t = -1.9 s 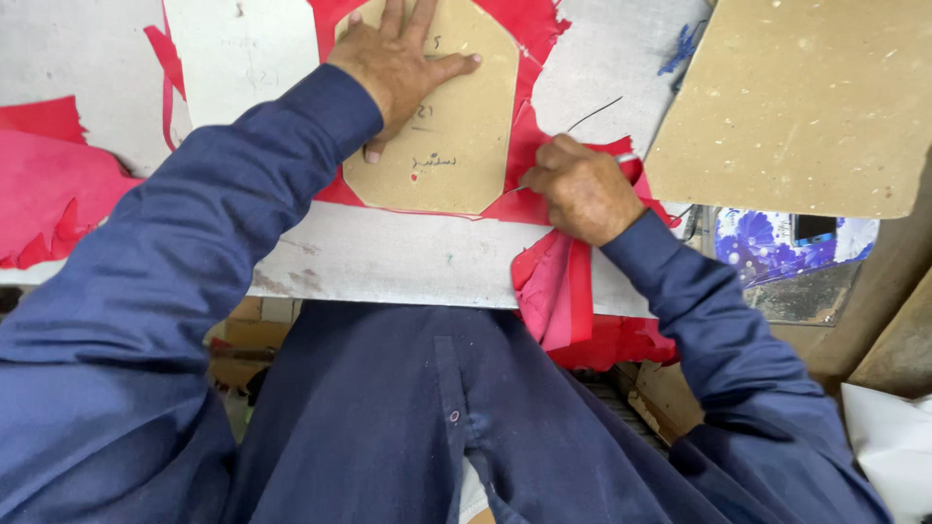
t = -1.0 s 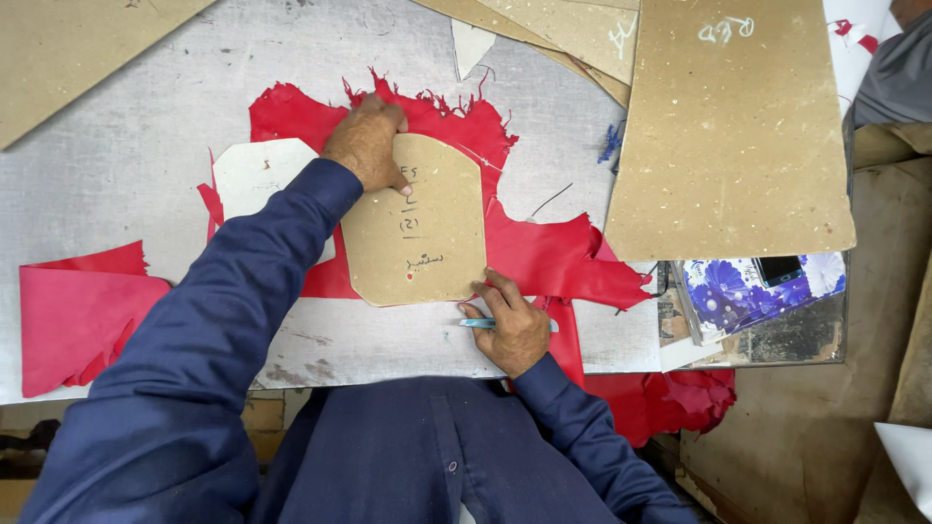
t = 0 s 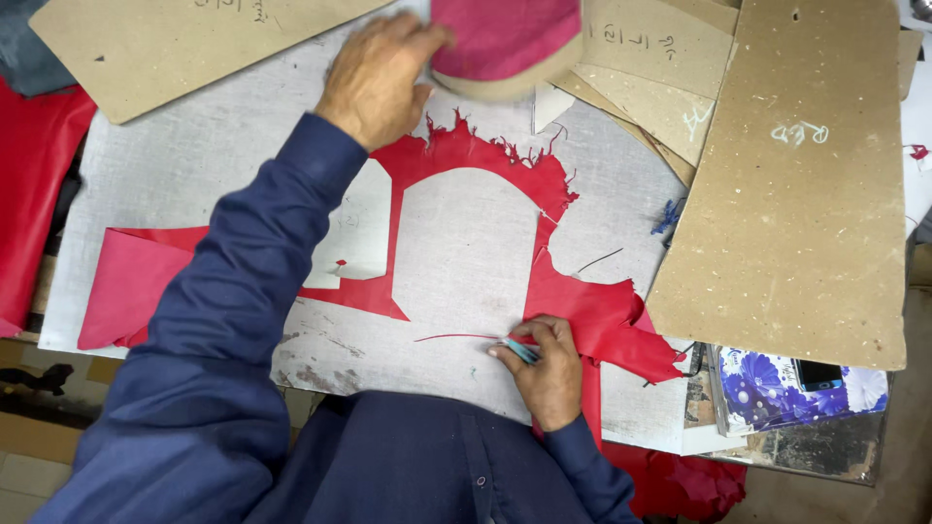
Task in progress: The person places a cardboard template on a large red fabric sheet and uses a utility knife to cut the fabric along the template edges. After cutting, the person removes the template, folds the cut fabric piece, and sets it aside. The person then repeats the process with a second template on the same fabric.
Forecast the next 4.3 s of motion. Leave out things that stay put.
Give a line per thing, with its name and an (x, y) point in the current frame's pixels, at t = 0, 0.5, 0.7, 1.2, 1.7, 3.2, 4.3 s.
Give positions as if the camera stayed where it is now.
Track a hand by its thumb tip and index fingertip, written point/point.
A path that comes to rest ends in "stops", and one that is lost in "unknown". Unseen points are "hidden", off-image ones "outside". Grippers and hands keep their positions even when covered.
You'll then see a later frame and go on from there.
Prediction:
rounded pink-backed leather panel: (505, 32) (471, 46) stops
teal utility knife: (518, 349) (435, 173) (452, 203) (495, 276) (660, 381) (626, 268) (572, 347)
long red leather offcut: (600, 320) (600, 320) (600, 320) (600, 320) (582, 330) (311, 181) (370, 246)
small frayed red leather strip: (495, 154) (495, 154) (495, 154) (491, 163) (505, 137) hidden hidden
left hand: (419, 94)/(452, 47) (407, 122)/(385, 120) (405, 119)/(384, 121) (422, 138)/(397, 126) (499, 173)/(498, 168) (68, 192)/(67, 169) (147, 133)/(104, 69)
right hand: (496, 349)/(520, 331) (424, 177)/(427, 139) (414, 154)/(412, 126) (498, 291)/(496, 261) (649, 389)/(666, 370) (593, 263)/(616, 244) (574, 348)/(572, 337)

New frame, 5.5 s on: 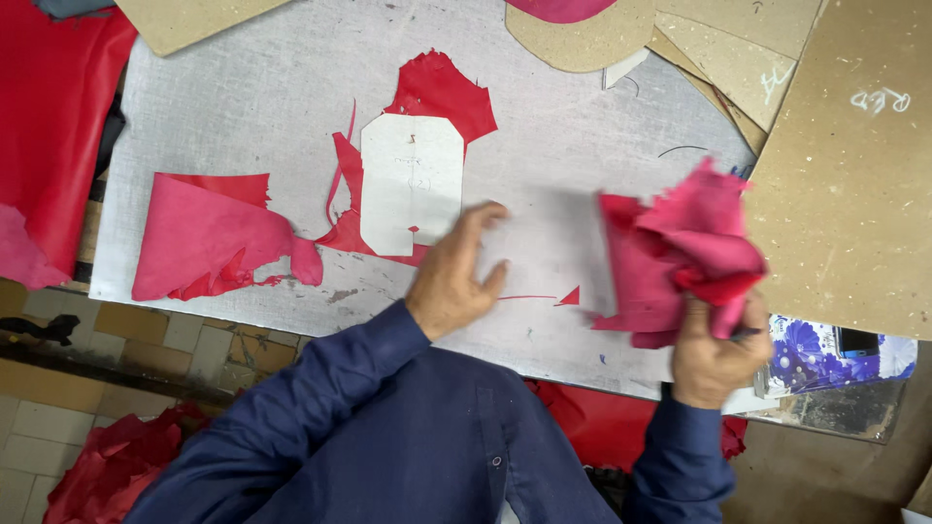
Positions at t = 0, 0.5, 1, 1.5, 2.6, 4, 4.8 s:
teal utility knife: hidden (543, 136) (530, 117) (713, 238) (894, 319) (640, 198) (640, 198)
white octagonal template: (412, 183) (416, 176) (390, 109) (271, 54) stops
long red leather offcut: (681, 259) (728, 267) (728, 267) (728, 267) (802, 274) (745, 244) (745, 244)
ragged red and pink leather offcut: (218, 240) (222, 239) (357, 212) (444, 228) (793, 276) hidden hidden
large red leather hide: (52, 138) (52, 138) (52, 138) (52, 138) hidden outside (69, 376)
left hand: (505, 266)/(501, 207) (404, 227)/(349, 164) (328, 125)/(319, 118) (348, 242)/(297, 191) (536, 354)/(545, 279) outside (66, 480)/(45, 443)
right hand: (690, 278)/(714, 272) (498, 145)/(526, 108) (516, 122)/(530, 120) (673, 224)/(678, 215) (843, 290)/(881, 290) (505, 233)/(537, 203) (431, 337)/(416, 325)

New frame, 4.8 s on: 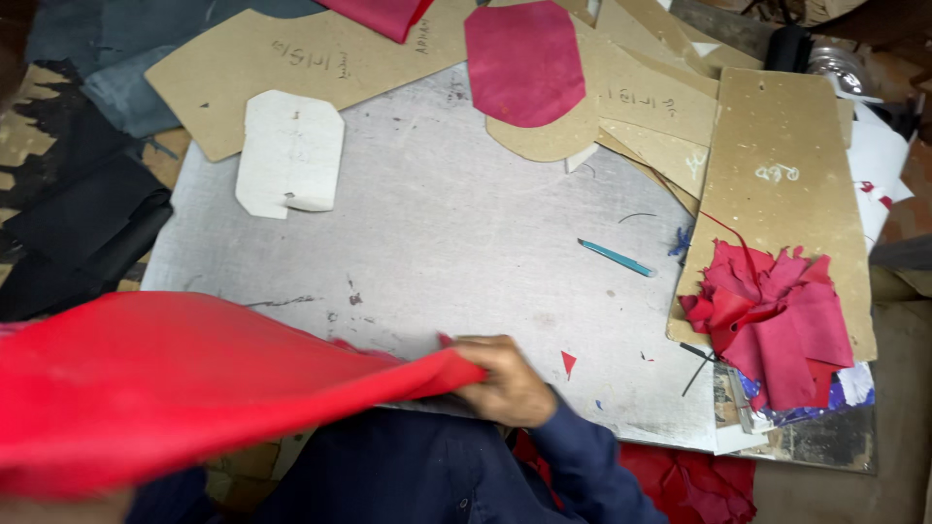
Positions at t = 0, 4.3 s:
large red leather hide: (189, 386) (598, 308)
smaller red leather hide: (641, 488) outside
left hand: (219, 442)/(216, 405) (545, 381)/(549, 323)
right hand: (448, 383)/(435, 371) outside/(688, 512)

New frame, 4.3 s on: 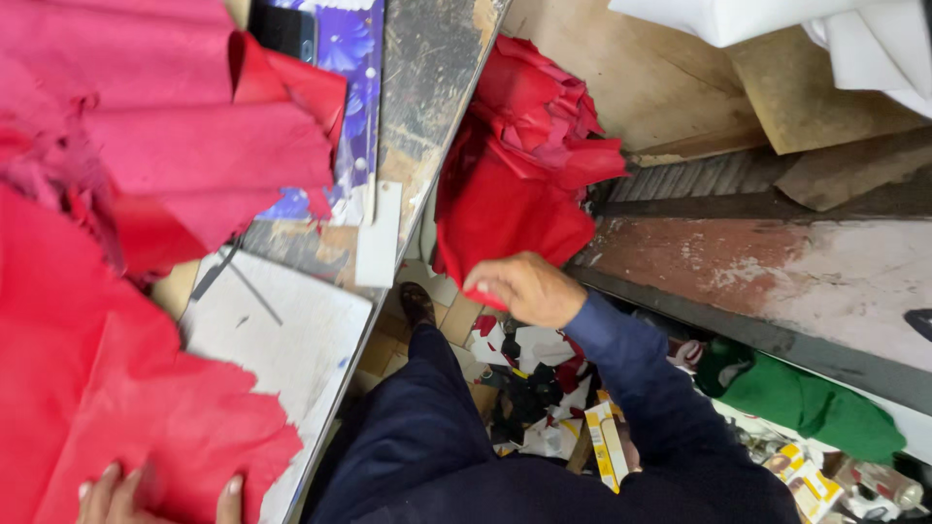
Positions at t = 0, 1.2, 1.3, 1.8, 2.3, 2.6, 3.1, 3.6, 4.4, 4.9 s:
large red leather hide: (109, 393) outside outside outside outside outside outside outside outside outside
smaller red leather hide: (507, 215) outside outside (451, 451) (372, 445) stops
left hand: (235, 469)/(130, 470) outside outside outside outside outside outside outside outside outside
right hand: (487, 284)/(473, 282) outside outside (477, 391)/(463, 374) outside/(271, 517) outside outside outside outside unknown

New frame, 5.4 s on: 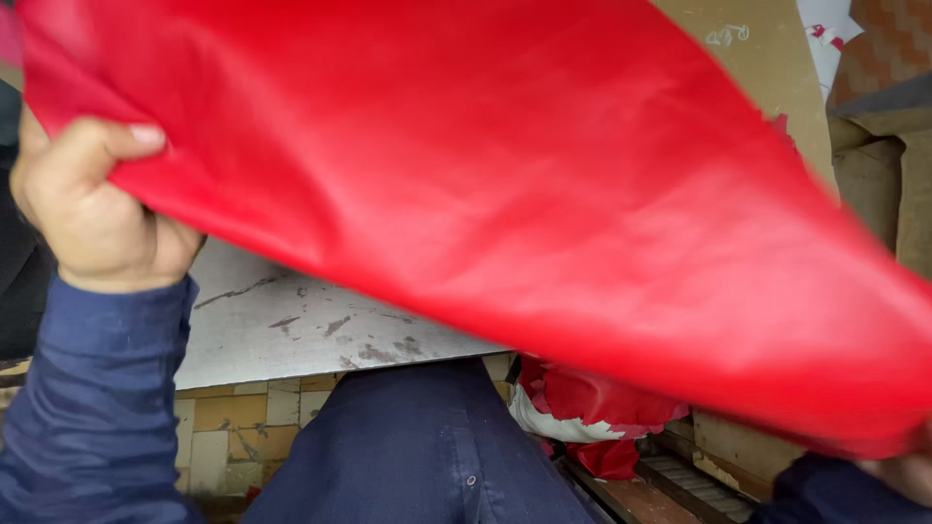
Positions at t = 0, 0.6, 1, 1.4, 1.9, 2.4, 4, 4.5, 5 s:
large red leather hide: (481, 175) (411, 224) (409, 214) (410, 204) (432, 214) (396, 264) (431, 250) (431, 234) (433, 239)
left hand: (135, 141)/(119, 69) (219, 271)/(204, 231) (266, 268)/(232, 241) (276, 269)/(238, 243) (276, 353)/(253, 315) (179, 350)/(170, 305) (292, 151)/(264, 121) (249, 266)/(216, 271) (229, 261)/(215, 272)
right hand: (834, 401)/(868, 344) (574, 405)/(591, 407) (626, 247)/(645, 243) (632, 235)/(642, 228) (613, 247)/(619, 238) (563, 450)/(536, 435) (589, 241)/(611, 196) (601, 246)/(616, 223) (462, 241)/(494, 187)

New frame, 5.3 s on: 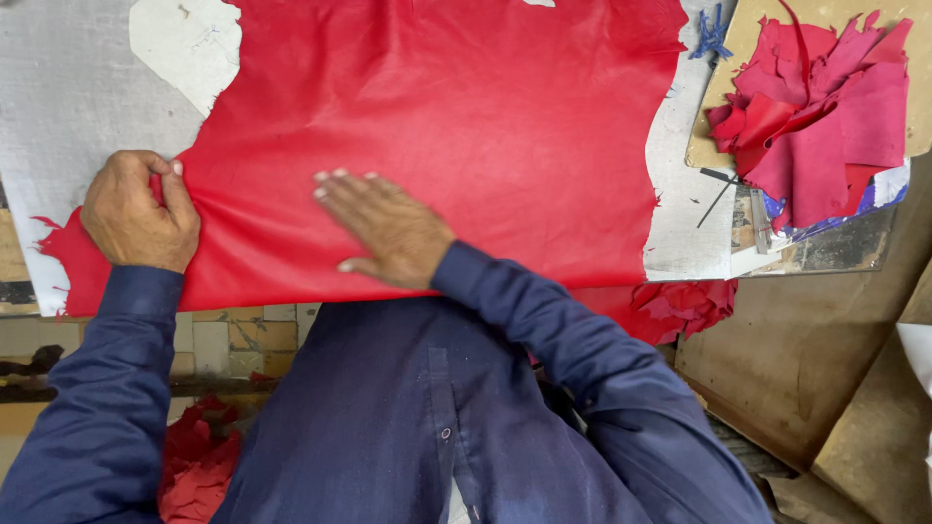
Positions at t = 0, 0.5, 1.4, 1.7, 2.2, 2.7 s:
left hand: (168, 169)/(161, 177) (166, 172)/(158, 179) (143, 164)/(132, 153) (140, 166)/(122, 156) (150, 175)/(138, 172) (414, 250)/(410, 196)
right hand: (348, 262)/(333, 184) (541, 112)/(567, 70) (459, 123)/(519, 67) (295, 185)/(327, 99) (238, 261)/(260, 172) (525, 247)/(602, 228)

